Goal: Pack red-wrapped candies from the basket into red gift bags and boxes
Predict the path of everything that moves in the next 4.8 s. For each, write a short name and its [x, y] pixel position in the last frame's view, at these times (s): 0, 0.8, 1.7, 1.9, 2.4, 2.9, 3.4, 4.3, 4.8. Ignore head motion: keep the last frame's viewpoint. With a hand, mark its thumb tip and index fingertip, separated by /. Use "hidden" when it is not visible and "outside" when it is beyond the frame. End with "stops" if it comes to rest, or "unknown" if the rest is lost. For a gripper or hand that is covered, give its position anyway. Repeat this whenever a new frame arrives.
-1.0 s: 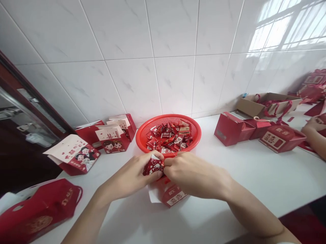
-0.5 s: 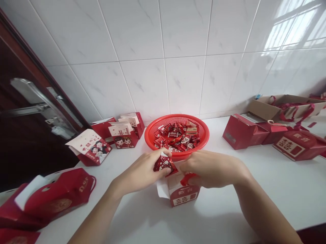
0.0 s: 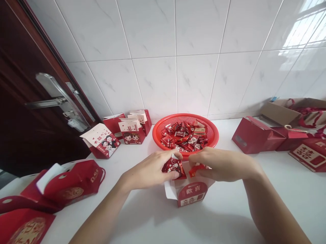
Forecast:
small red gift box with Chinese characters: [190, 188] [190, 188] [186, 185] [187, 184] [185, 185] [185, 182] [186, 182] [188, 185] [188, 187]
dark red candy packet with white pattern: [173, 167] [176, 161] [182, 163] [187, 169] [177, 177] [177, 177] [177, 177] hidden hidden
bright red wrapped candy: [197, 169] [189, 174] [189, 174] [189, 174] [189, 174] [189, 174] hidden hidden hidden
left hand: [178, 173]/[184, 162] [181, 165]/[185, 155] [188, 179]/[182, 141] [191, 203]/[183, 146] [190, 210]/[185, 147] [193, 195]/[181, 142] [192, 196]/[180, 141] [185, 172]/[195, 152] [184, 172]/[189, 162]
right hand: [199, 172]/[194, 178] [188, 167]/[194, 169] [189, 163]/[194, 164] [194, 165]/[193, 166] [188, 163]/[190, 170] [198, 168]/[191, 168] [194, 178]/[187, 171] [199, 163]/[194, 159] [199, 171]/[195, 164]

